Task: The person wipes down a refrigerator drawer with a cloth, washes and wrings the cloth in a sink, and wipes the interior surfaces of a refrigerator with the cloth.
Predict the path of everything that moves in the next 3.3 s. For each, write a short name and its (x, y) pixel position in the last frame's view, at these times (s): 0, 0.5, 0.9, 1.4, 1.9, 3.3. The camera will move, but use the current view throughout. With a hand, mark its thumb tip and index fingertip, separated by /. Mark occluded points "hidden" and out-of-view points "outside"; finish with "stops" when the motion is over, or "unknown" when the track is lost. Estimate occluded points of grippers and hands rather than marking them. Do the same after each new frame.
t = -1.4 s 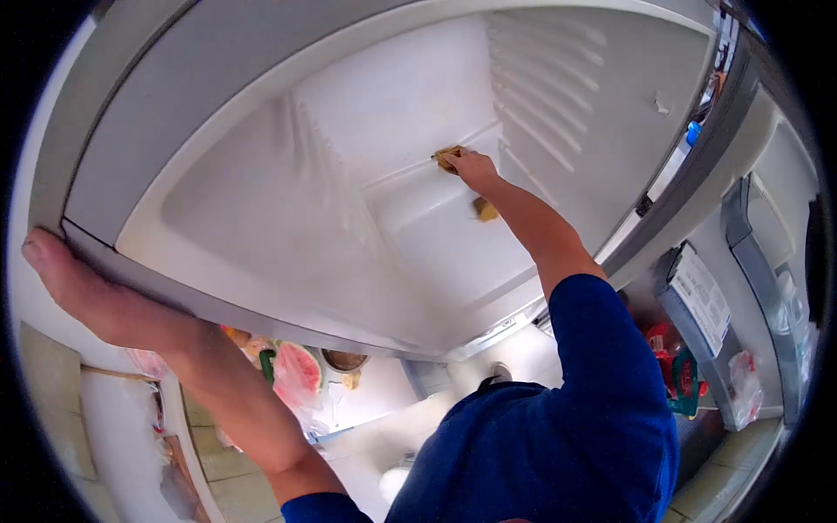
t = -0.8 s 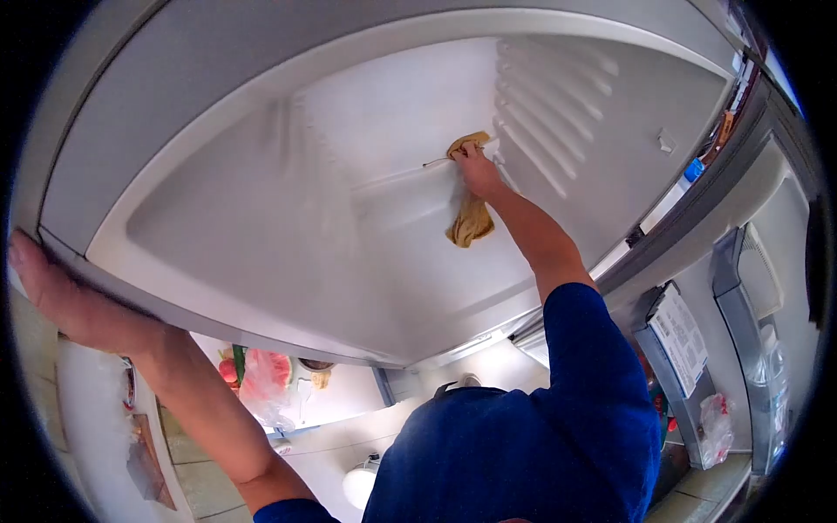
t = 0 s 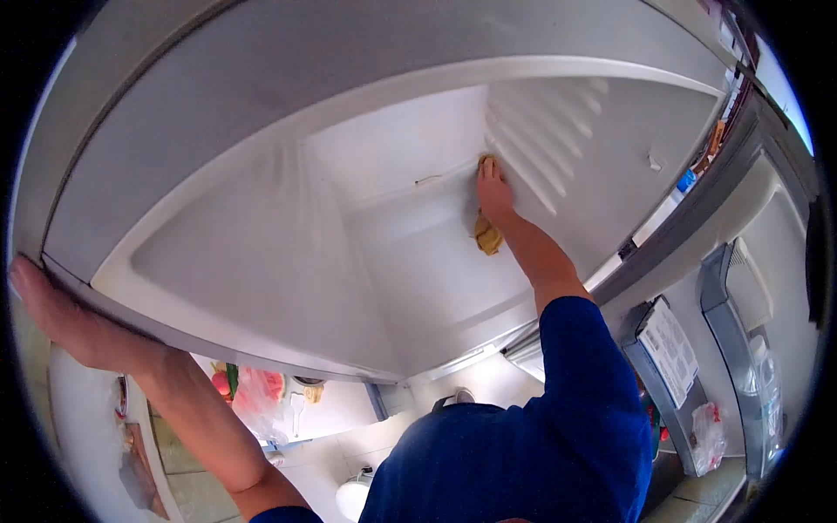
yellow-brown cleaning cloth: (488, 216) (488, 194) (496, 215) (484, 197) (483, 211) (509, 236)
left hand: (28, 289)/(38, 225) (30, 270)/(46, 204) unknown
right hand: (487, 187)/(488, 165) (490, 191)/(490, 182) (501, 227)/(502, 220) (486, 202)/(487, 197) (487, 210)/(485, 202) (510, 238)/(514, 230)

